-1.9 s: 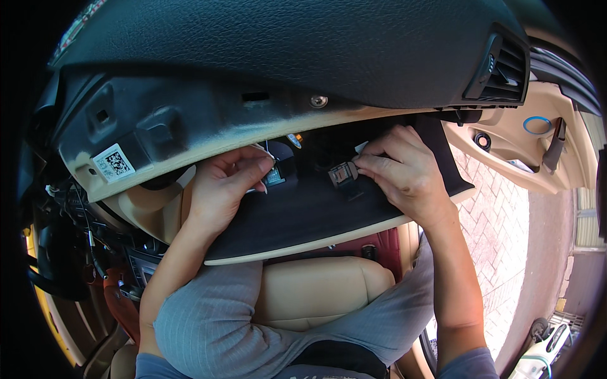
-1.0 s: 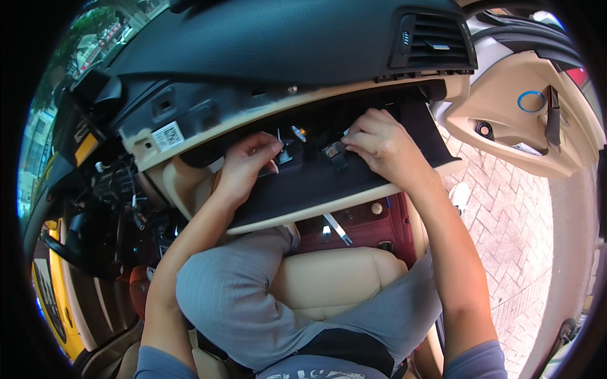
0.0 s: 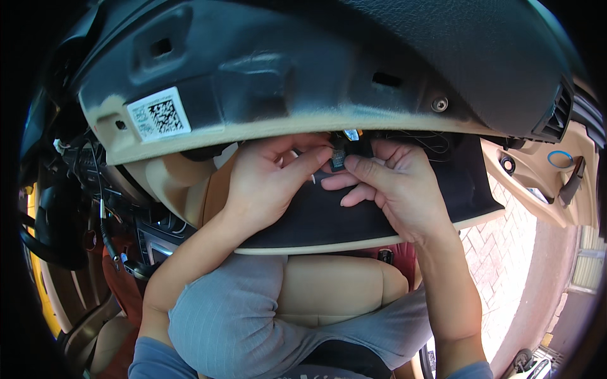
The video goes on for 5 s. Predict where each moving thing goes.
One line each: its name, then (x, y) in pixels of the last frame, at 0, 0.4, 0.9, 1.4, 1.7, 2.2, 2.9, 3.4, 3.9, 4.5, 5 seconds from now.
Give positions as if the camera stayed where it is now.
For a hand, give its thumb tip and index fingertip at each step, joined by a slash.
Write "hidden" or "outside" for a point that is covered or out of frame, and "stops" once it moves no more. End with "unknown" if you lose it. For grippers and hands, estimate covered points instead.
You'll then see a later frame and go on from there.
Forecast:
thin white wires with metal pins: (318, 163) (296, 168) (275, 178) (275, 177) (282, 176) (281, 175) (287, 175) hidden hidden hidden hidden
black connector with blue insert: (345, 154) (329, 160) (298, 173) (298, 172) (302, 172) stops
left hand: (323, 155)/(327, 145) (284, 171)/(282, 157) (266, 194)/(272, 182) (272, 206)/(277, 182) (281, 209)/(279, 186) (281, 207)/(281, 188) (285, 198)/(280, 177) (285, 196)/(281, 176) (282, 196)/(281, 175) stops
right hand: (349, 157)/(336, 155) (331, 173)/(317, 150) (302, 187)/(290, 161) (302, 189)/(290, 157) (310, 183)/(298, 164) (311, 183)/(299, 164) (304, 188)/(295, 157) stops

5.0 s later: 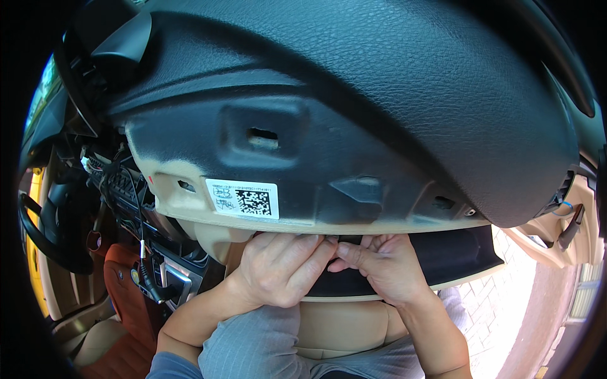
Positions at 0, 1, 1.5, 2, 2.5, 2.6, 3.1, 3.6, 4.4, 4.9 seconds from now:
left hand: (320, 255)/(327, 238) (334, 255)/(328, 238) (336, 256)/(332, 241) (337, 257)/(333, 237) (337, 258)/(332, 237) (337, 257)/(331, 238) (338, 255)/(332, 241) (339, 257)/(334, 237) (330, 259)/(331, 240) (332, 260)/(333, 241)

